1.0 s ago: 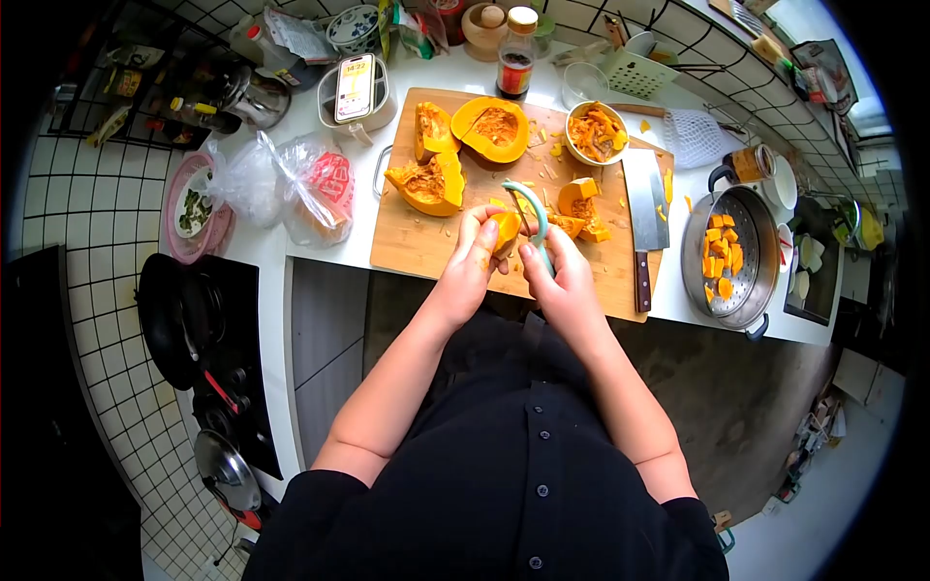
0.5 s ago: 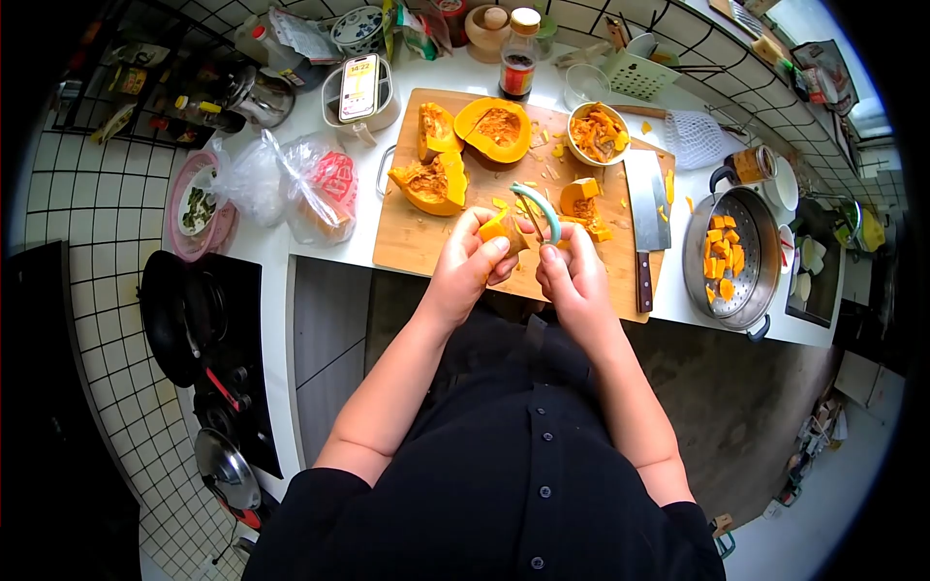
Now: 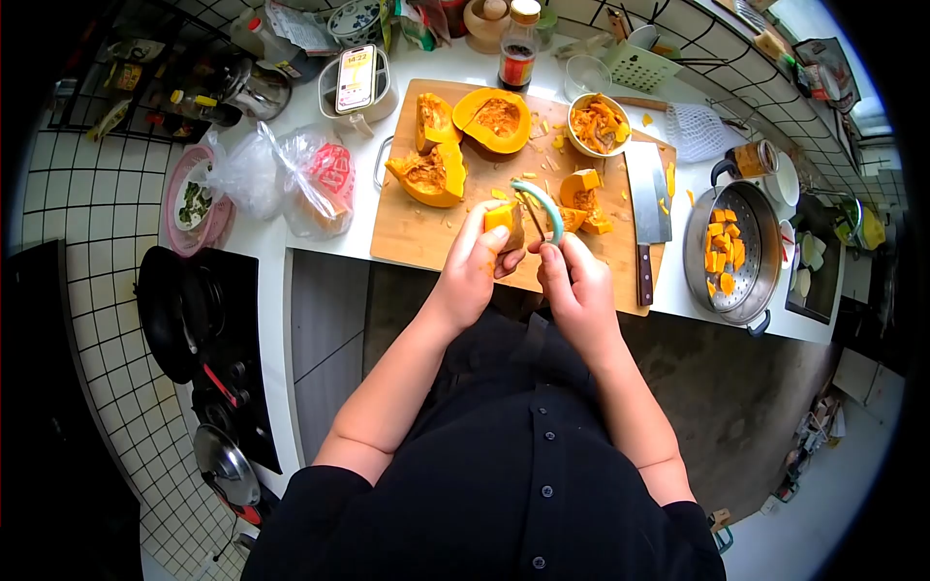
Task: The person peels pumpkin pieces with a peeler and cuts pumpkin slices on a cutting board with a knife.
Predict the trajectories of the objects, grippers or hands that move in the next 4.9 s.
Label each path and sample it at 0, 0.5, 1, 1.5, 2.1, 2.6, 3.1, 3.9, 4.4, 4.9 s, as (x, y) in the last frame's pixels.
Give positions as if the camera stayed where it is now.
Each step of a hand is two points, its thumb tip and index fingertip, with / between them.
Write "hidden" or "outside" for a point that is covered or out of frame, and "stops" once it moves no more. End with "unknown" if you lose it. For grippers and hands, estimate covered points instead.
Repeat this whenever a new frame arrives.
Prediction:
teal vegetable peeler: (545, 214) (532, 221) (526, 233) (556, 211) (550, 190) (534, 194) (523, 242) (526, 260) (529, 247) (537, 220)
small orange pumpkin piece: (503, 225) (501, 234) (499, 240) (519, 272) (523, 228) (515, 233) (501, 239) (514, 244) (513, 244) (519, 262)
left hand: (499, 229)/(517, 212) (505, 233)/(518, 219) (510, 237)/(511, 237) (529, 279)/(529, 257) (515, 230)/(526, 209) (504, 232)/(534, 207) (511, 262)/(519, 218) (529, 274)/(531, 231) (524, 272)/(533, 234) (534, 303)/(556, 282)
right hand: (541, 255)/(541, 255) (534, 262)/(537, 262) (529, 264)/(542, 267) (559, 234)/(564, 239) (539, 225)/(534, 210) (537, 228)/(536, 220) (542, 272)/(550, 268) (545, 284)/(567, 274) (547, 273)/(568, 260) (559, 243)/(582, 236)

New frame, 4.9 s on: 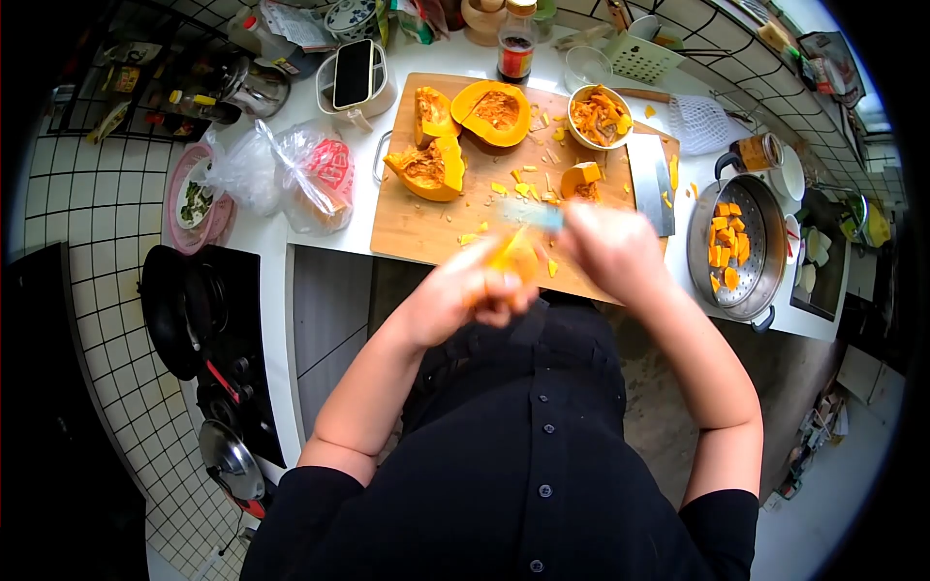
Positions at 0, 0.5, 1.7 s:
teal vegetable peeler: (533, 215) (548, 206) (585, 187)
small orange pumpkin piece: (513, 259) (494, 234) (505, 254)
left hand: (528, 301)/(551, 279) (490, 243)/(508, 220) (513, 259)/(517, 235)
right hand: (556, 238)/(580, 232) (554, 246)/(567, 241) (592, 218)/(605, 223)

